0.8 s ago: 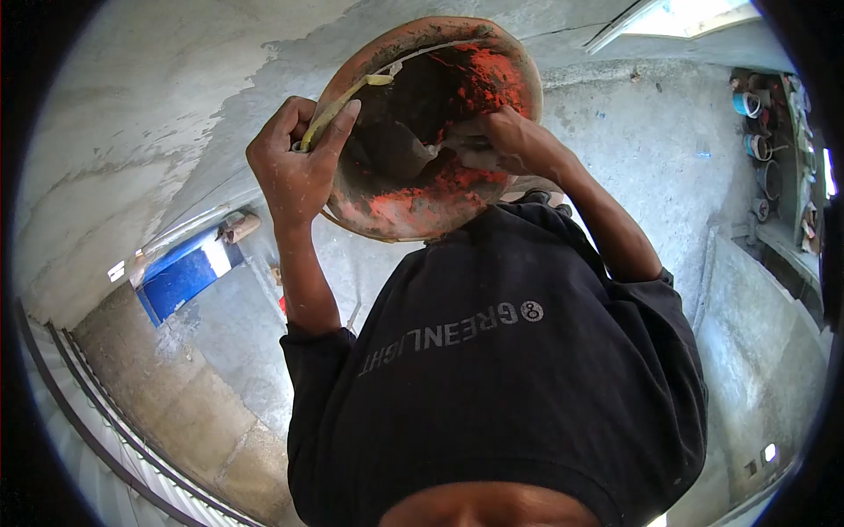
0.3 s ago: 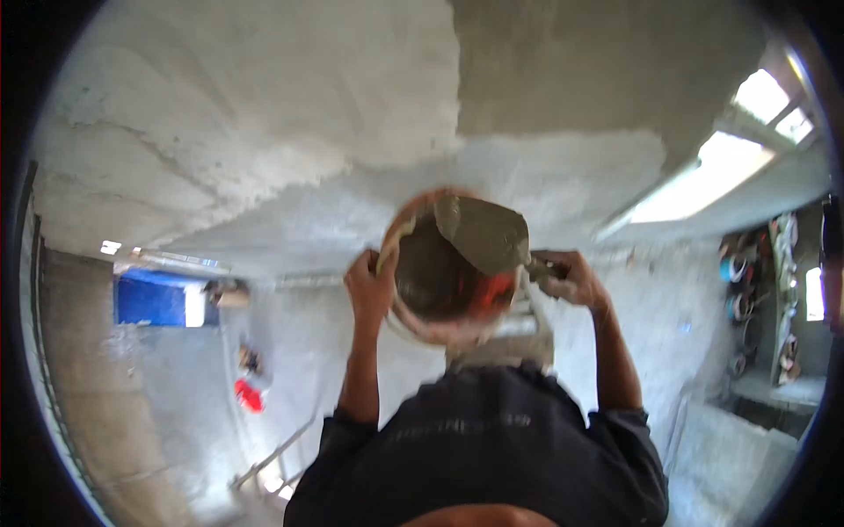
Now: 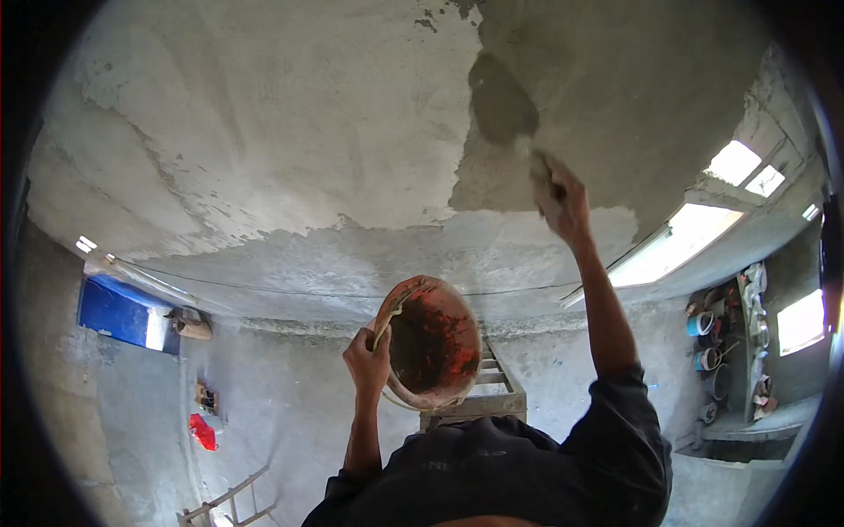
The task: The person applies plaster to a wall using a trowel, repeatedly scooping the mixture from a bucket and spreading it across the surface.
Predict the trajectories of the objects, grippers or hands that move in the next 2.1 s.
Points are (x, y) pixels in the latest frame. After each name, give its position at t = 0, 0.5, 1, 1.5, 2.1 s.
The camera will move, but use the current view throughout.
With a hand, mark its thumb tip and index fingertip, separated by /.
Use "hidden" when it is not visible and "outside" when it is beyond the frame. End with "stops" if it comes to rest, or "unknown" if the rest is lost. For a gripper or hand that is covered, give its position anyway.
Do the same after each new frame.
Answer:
metal trowel: (512, 119) (492, 53) (510, 106) (469, 71) (491, 98)
left hand: (387, 329)/(376, 346) (379, 342)/(371, 359) (378, 341)/(369, 358) (384, 345)/(374, 360) (384, 348)/(375, 363)
right hand: (536, 180)/(538, 159) (521, 105)/(517, 81) (525, 150)/(528, 126) (501, 120)/(501, 96) (524, 140)/(520, 118)

